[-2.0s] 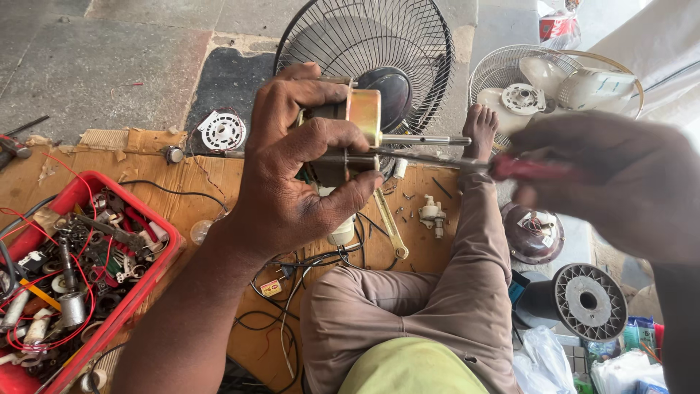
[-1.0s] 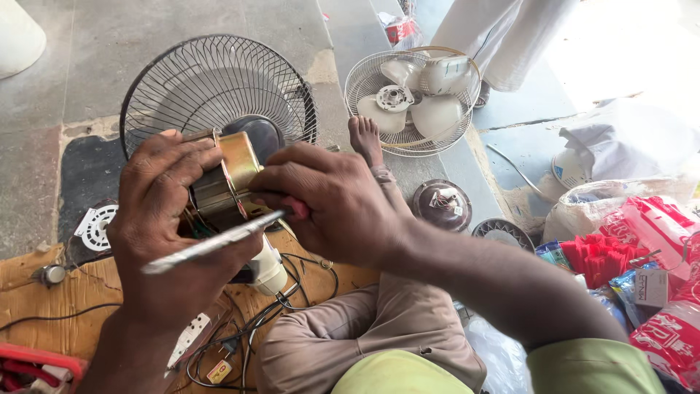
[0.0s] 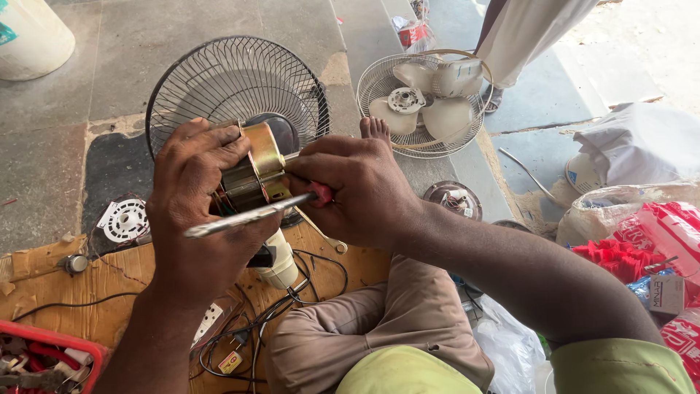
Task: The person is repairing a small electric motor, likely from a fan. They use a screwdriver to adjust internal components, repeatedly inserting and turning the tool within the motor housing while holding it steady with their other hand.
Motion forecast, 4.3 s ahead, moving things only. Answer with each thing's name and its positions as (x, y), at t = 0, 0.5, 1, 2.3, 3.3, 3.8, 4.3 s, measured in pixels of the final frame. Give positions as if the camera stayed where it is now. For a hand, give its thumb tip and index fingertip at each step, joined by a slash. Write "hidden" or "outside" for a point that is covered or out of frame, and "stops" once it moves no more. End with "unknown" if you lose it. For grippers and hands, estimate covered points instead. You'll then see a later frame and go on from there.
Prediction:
brass-coloured fan motor: (249, 171) (249, 171) (249, 182) (249, 171) (245, 174) (198, 206) (170, 219)
red-handled screwdriver: (306, 197) (295, 180) (285, 150) (286, 200) (360, 149) (392, 186) (320, 228)
left hand: (288, 199)/(244, 146) (277, 204)/(241, 150) (285, 206)/(244, 153) (291, 202)/(260, 156) (261, 208)/(262, 185) (211, 230)/(205, 221) (184, 252)/(176, 244)
right hand: (294, 193)/(290, 172) (287, 184)/(281, 169) (285, 190)/(301, 173) (297, 175)/(286, 176) (315, 174)/(321, 160) (424, 211)/(409, 174) (347, 244)/(330, 218)

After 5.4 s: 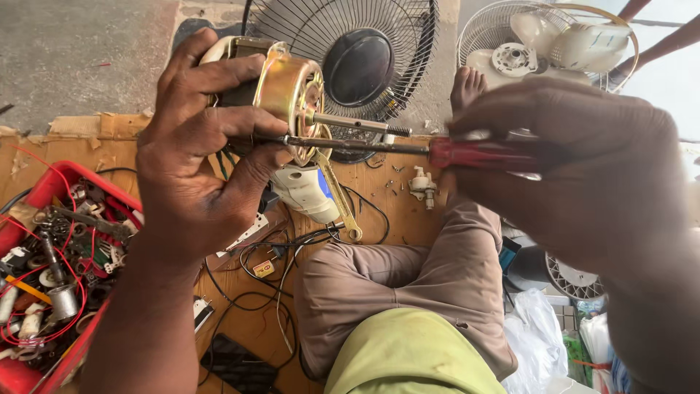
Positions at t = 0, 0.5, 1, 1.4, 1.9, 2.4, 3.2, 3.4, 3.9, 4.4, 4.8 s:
brass-coloured fan motor: (276, 101) (266, 109) (263, 113) (269, 106) (330, 91) (339, 88) (294, 89) (307, 90) (321, 89) (327, 93) (333, 94)
red-handled screwdriver: (433, 151) (427, 171) (433, 155) (439, 164) (387, 142) (403, 142) (367, 124) (371, 110) (392, 108) (396, 114) (409, 107)
left hand: (293, 153)/(273, 129) (314, 166)/(266, 123) (314, 159)/(246, 101) (329, 153)/(254, 83) (371, 152)/(310, 24) (385, 138)/(308, 26) (341, 146)/(300, 33) (345, 144)/(312, 40) (351, 139)/(335, 46) (353, 144)/(338, 37) (357, 139)/(343, 36)
right hand: (462, 174)/(476, 121) (468, 174)/(443, 157) (472, 177)/(488, 101) (465, 164)/(448, 169) (367, 134)/(358, 102) (373, 118)/(377, 100) (328, 117)/(331, 91) (343, 112)/(350, 102) (356, 117)/(362, 99) (361, 119)/(372, 101) (366, 111)/(376, 116)

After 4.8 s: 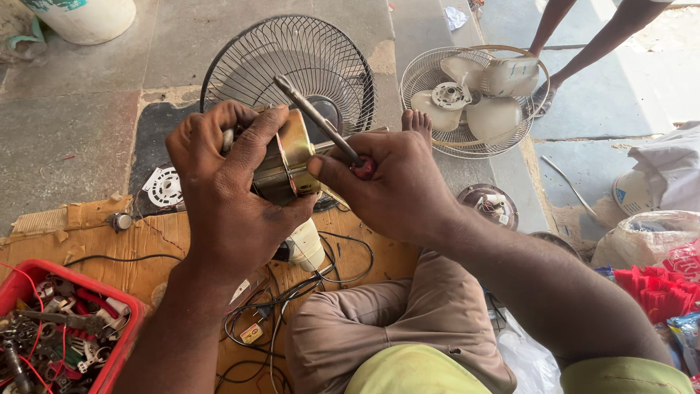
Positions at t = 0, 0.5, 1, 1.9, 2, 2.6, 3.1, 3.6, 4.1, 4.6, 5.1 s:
red-handled screwdriver: (354, 159) (367, 149) (364, 150) (351, 163) (344, 173) (327, 184) (330, 187) (343, 168) (356, 153) (370, 151) (364, 141)
left hand: (314, 193)/(283, 111) (317, 188)/(286, 110) (316, 189)/(287, 110) (313, 193)/(281, 115) (316, 194)/(285, 111) (316, 188)/(287, 111) (312, 184)/(279, 110) (323, 204)/(299, 133) (319, 189)/(303, 158) (314, 194)/(300, 159) (311, 193)/(294, 157)
right hand: (316, 169)/(328, 170) (315, 174)/(321, 167) (322, 165)/(329, 166) (316, 173)/(323, 151) (327, 172)/(307, 145) (331, 168)/(322, 159) (323, 184)/(322, 173) (331, 173)/(339, 170) (333, 173)/(350, 172) (333, 184)/(339, 178) (324, 167)/(348, 183)

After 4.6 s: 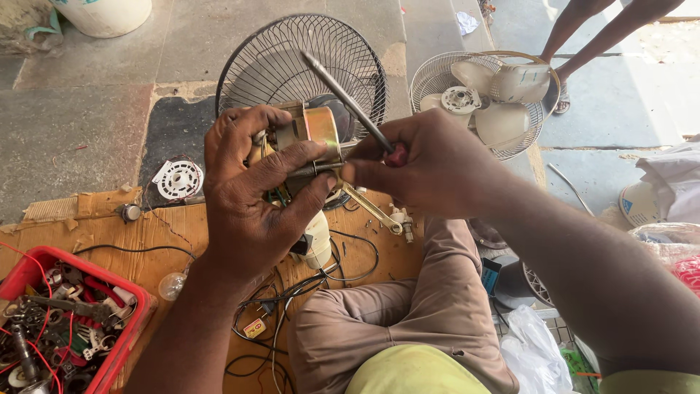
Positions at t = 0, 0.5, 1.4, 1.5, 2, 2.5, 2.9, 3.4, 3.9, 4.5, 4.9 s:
brass-coloured fan motor: (308, 147) (303, 145) (313, 137) (312, 137) (300, 140) stops
red-handled screwdriver: (387, 147) (381, 137) (353, 154) (354, 153) (349, 149) (355, 135) (362, 148) (363, 144) (369, 142) (368, 147) (367, 152)
left hand: (331, 186)/(320, 151) (329, 185)/(314, 149) (330, 169)/(337, 148) (331, 170)/(333, 150) (320, 168)/(318, 151) (316, 176)/(313, 157) stops
right hand: (350, 177)/(355, 173) (343, 161)/(363, 177) (343, 166)/(361, 170) (342, 170)/(357, 168) (338, 170)/(352, 162) (340, 175)/(347, 156) (326, 166)/(352, 176) (325, 182)/(336, 161) (338, 180)/(338, 168) (330, 177)/(342, 178) (325, 166)/(344, 181)

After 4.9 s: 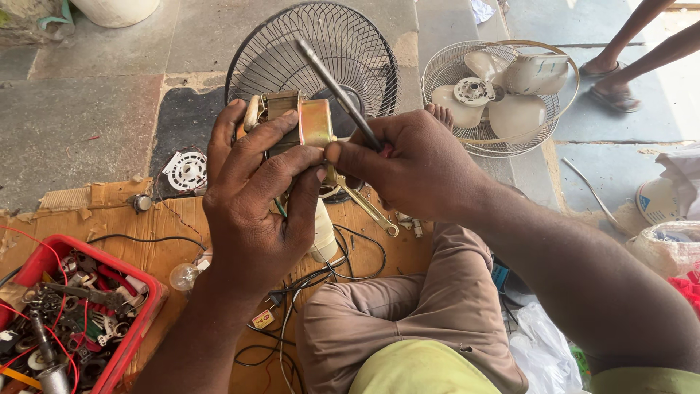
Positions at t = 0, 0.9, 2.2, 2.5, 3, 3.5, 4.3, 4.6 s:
left hand: (319, 168)/(316, 150) (320, 172)/(317, 153) (319, 172)/(314, 156) (313, 177)/(311, 162) (318, 172)/(298, 131) (314, 178)/(295, 141) (330, 187)/(301, 137) (325, 189)/(297, 138)
right hand: (333, 157)/(352, 173) (332, 164)/(350, 176) (333, 161)/(346, 178) (336, 179)/(346, 166) (330, 172)/(344, 176) (334, 175)/(341, 161) (336, 172)/(350, 169) (334, 154)/(357, 185)

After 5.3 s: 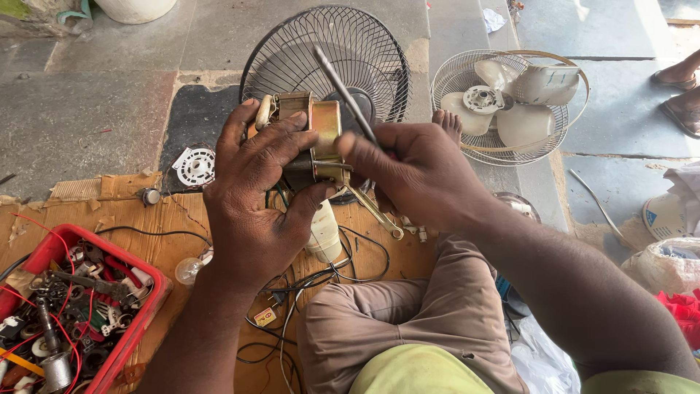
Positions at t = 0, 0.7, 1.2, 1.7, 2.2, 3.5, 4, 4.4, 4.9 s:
brass-coloured fan motor: (313, 138) (312, 138) (311, 138) (312, 138) (310, 139) (258, 158) (265, 163) (265, 160) (305, 210)
red-handled screwdriver: (376, 147) (384, 146) (385, 144) (387, 143) (391, 142) (462, 241) (418, 288) (427, 242) (487, 172)
left hand: (338, 188)/(309, 137) (337, 189)/(309, 137) (333, 188)/(307, 138) (334, 189)/(308, 139) (331, 189)/(306, 140) (276, 155)/(232, 113) (279, 117)/(226, 123) (251, 104)/(243, 113) (294, 159)/(291, 148)
right hand: (349, 153)/(355, 175) (342, 154)/(352, 167) (343, 171)/(352, 172) (347, 154)/(366, 175) (341, 176)/(348, 160) (453, 209)/(454, 192) (400, 273)/(402, 274) (428, 246)/(424, 240) (503, 186)/(484, 166)

